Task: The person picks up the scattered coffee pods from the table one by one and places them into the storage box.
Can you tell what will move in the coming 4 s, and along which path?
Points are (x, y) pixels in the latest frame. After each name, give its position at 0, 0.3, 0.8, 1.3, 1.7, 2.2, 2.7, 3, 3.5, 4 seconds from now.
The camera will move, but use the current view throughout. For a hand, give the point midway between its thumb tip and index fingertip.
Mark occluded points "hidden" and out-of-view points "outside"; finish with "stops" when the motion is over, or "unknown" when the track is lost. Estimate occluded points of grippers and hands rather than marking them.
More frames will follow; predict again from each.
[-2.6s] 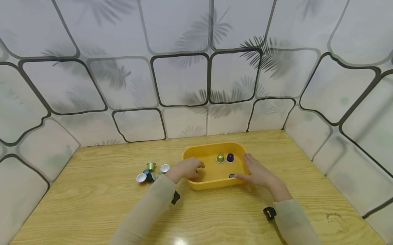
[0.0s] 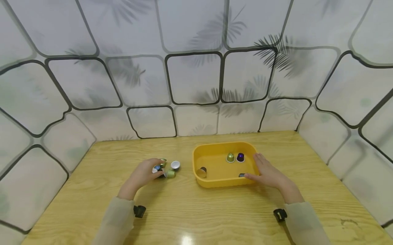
black coffee pod: (161, 174) (161, 174) (161, 174) (162, 172) (163, 173) (163, 173) (163, 172) (162, 168) (163, 165) (173, 162)
left hand: (164, 167) (164, 170) (165, 173) (166, 172) (167, 173) (167, 175) (166, 173) (166, 168) (167, 164) (176, 161)

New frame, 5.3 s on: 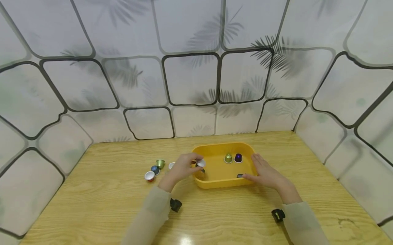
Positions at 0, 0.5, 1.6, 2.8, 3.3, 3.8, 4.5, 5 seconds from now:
black coffee pod: (200, 163) (207, 164) (212, 171) (213, 175) (213, 175) (213, 176) (214, 175) (211, 178)
left hand: (202, 163) (210, 165) (216, 171) (216, 175) stops

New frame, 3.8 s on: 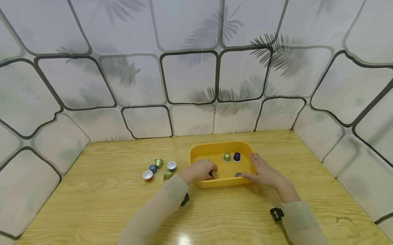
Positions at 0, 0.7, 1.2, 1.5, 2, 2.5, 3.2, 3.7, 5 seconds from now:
left hand: (215, 176) (216, 176) (216, 174) (216, 170) (216, 167) (205, 165) (179, 167) (175, 167) (175, 167)

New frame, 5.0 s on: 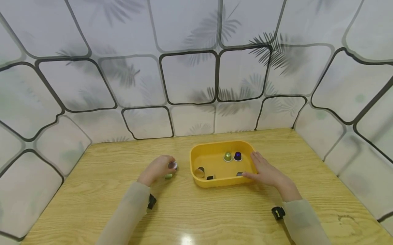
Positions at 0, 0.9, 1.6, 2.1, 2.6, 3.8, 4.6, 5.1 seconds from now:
dark coffee pod with white top: (173, 165) (173, 166) (171, 162) (173, 158) (183, 156) (210, 158) (221, 164) (223, 168)
left hand: (176, 168) (177, 168) (174, 163) (177, 161) (187, 159) (213, 162) (224, 167) (225, 169)

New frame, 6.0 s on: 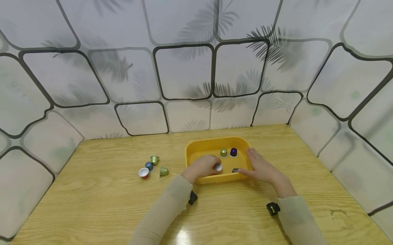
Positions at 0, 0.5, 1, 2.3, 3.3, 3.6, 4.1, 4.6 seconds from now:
left hand: (220, 169) (220, 169) (220, 169) (221, 164) (205, 155) (194, 157) (180, 161) (172, 165)

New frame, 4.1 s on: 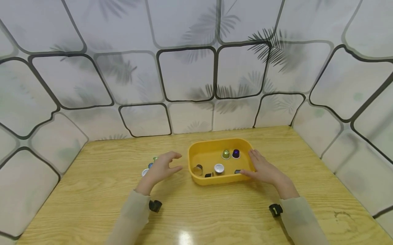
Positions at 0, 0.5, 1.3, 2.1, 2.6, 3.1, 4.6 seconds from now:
light green coffee pod: (167, 171) (167, 171) (167, 171) (166, 171) (166, 172) (167, 169) (211, 139)
left hand: (182, 162) (175, 165) (169, 167) (167, 172) (167, 173) (168, 169) (212, 141)

